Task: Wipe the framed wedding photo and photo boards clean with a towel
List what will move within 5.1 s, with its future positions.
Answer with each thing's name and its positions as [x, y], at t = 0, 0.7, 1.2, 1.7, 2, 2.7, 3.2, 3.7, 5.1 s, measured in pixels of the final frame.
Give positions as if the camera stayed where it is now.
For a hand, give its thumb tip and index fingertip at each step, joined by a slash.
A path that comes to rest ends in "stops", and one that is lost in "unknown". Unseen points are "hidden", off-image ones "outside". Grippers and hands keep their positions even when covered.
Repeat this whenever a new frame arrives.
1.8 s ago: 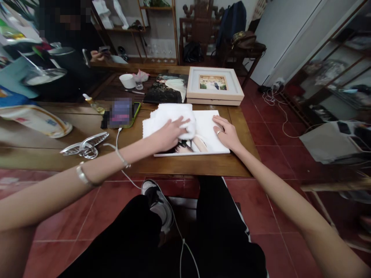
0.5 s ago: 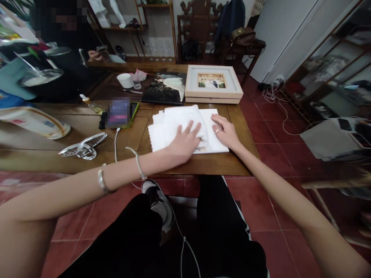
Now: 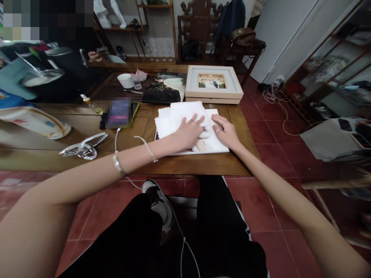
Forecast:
white towel: [183, 121] [187, 135] [195, 131] [181, 124] [207, 108] [158, 121] [166, 127] [160, 132] [180, 113]
left hand: [192, 135]/[203, 132] [200, 152]/[207, 150] [216, 147]/[221, 142] [195, 136]/[201, 133] [215, 116]/[218, 117] [160, 137]/[172, 135] [165, 143]/[180, 142] [161, 152]/[175, 148] [187, 126]/[198, 123]
right hand: [214, 127]/[208, 117] [214, 126]/[209, 117] [220, 118]/[215, 113] [214, 127]/[209, 116] stops

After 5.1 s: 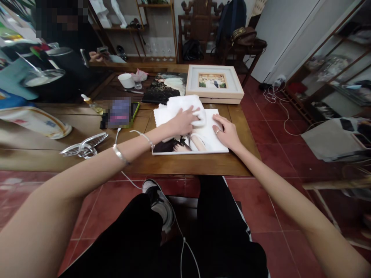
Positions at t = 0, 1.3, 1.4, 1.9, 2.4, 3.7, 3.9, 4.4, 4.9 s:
white towel: [180, 113] [190, 139] [191, 135] [194, 127] [188, 135] [167, 150] [168, 134] [167, 138] [177, 118]
left hand: [188, 126]/[199, 123] [201, 156]/[209, 155] [200, 153]/[209, 152] [214, 139]/[216, 135] [195, 153]/[207, 153] [171, 168]/[183, 166] [172, 151]/[185, 151] [173, 156]/[184, 154] [185, 131]/[195, 129]
right hand: [214, 127]/[210, 117] [217, 124]/[210, 117] [217, 123]/[210, 117] [225, 114]/[214, 113] [215, 122]/[210, 116] [214, 127]/[209, 116] stops

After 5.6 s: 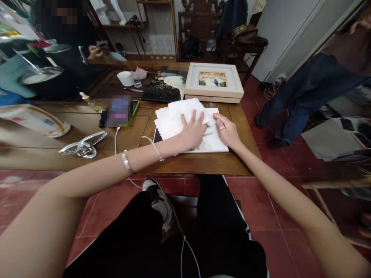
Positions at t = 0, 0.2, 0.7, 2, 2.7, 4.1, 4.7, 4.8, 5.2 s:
white towel: [183, 120] [187, 118] [189, 146] [156, 138] [144, 120] [178, 127] [167, 126] stops
white wedding photo board with gold stand: [191, 130] [191, 130] [191, 130] [191, 130] [192, 130] [216, 113] [199, 127] stops
left hand: [197, 133]/[205, 128] [204, 129]/[210, 127] [197, 166]/[206, 166] [156, 159]/[169, 163] [147, 130]/[148, 126] [187, 152]/[198, 142] [173, 148]/[180, 145] [175, 148]/[178, 145] [173, 148]/[177, 147]
right hand: [217, 119]/[210, 115] [219, 117]/[212, 114] [218, 117]/[211, 115] [215, 125]/[210, 116] [172, 155]/[170, 134] [236, 127]/[244, 111] [228, 137]/[234, 143] [227, 138]/[234, 146] [226, 134]/[233, 145]

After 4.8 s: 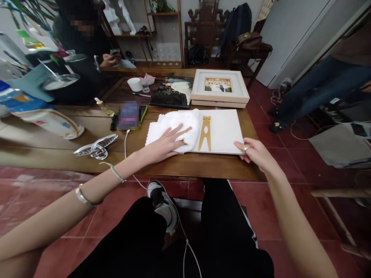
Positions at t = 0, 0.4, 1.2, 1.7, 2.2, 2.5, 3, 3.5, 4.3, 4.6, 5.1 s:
white towel: [174, 130] [172, 132] [174, 115] [173, 143] [178, 114] [183, 137] [190, 118] [194, 141] [199, 136] [200, 135] [209, 132]
left hand: [181, 152]/[184, 149] [180, 151]/[183, 151] [177, 127]/[187, 124] [179, 158]/[192, 157] [182, 126]/[194, 125] [187, 153]/[202, 151] [198, 130]/[208, 128] [204, 156]/[212, 154] [213, 153]/[219, 148] [214, 150]/[221, 145] [226, 152]/[230, 147]
right hand: [233, 143]/[240, 151] [232, 139]/[239, 149] [219, 130]/[218, 125] [220, 130]/[218, 125] [220, 130]/[218, 125] [220, 130]/[218, 125] [220, 130]/[218, 124] [224, 128]/[219, 122] [227, 127]/[219, 123] [228, 126]/[220, 122] [238, 116]/[229, 114]

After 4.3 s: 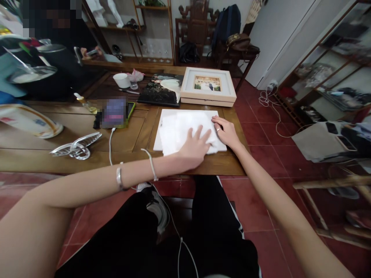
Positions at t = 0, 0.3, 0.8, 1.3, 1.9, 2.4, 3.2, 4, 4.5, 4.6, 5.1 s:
white towel: [188, 134] [189, 132] [199, 129] [190, 117] [175, 111] [176, 146] [159, 142] [162, 130] [165, 124] [167, 117] [186, 112]
left hand: [201, 150]/[208, 145] [203, 147]/[210, 142] [214, 149]/[219, 144] [204, 124]/[210, 125] [180, 121]/[188, 123] [176, 162]/[191, 165] [158, 157]/[177, 159] [165, 147]/[179, 147] [172, 127]/[182, 127] [176, 117]/[184, 117] [196, 121]/[203, 121]
right hand: [216, 124]/[208, 121] [216, 123]/[209, 120] [226, 114]/[217, 112] [216, 126]/[210, 122] stops

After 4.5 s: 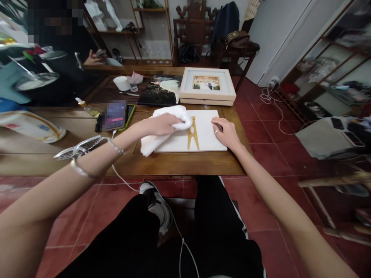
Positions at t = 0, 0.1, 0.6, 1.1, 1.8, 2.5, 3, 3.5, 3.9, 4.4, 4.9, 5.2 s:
white towel: [165, 126] [167, 118] [185, 112] [187, 145] [190, 130] [190, 119] [187, 138] [197, 114] [187, 137] [186, 114] [187, 141] [184, 119]
left hand: [172, 128]/[182, 127] [175, 118]/[183, 118] [196, 121]/[202, 121] [196, 161]/[205, 161] [202, 146]/[208, 143] [204, 132]/[209, 129] [191, 156]/[200, 155] [207, 121]/[215, 123] [197, 154]/[204, 152] [196, 126]/[204, 123] [196, 160]/[203, 160] [192, 130]/[201, 129]
right hand: [215, 126]/[209, 123] [215, 127]/[208, 123] [215, 127]/[208, 123] [215, 127]/[208, 123] [216, 123]/[209, 123] [220, 117]/[212, 121] [216, 120]/[211, 117] [216, 127]/[210, 125] stops

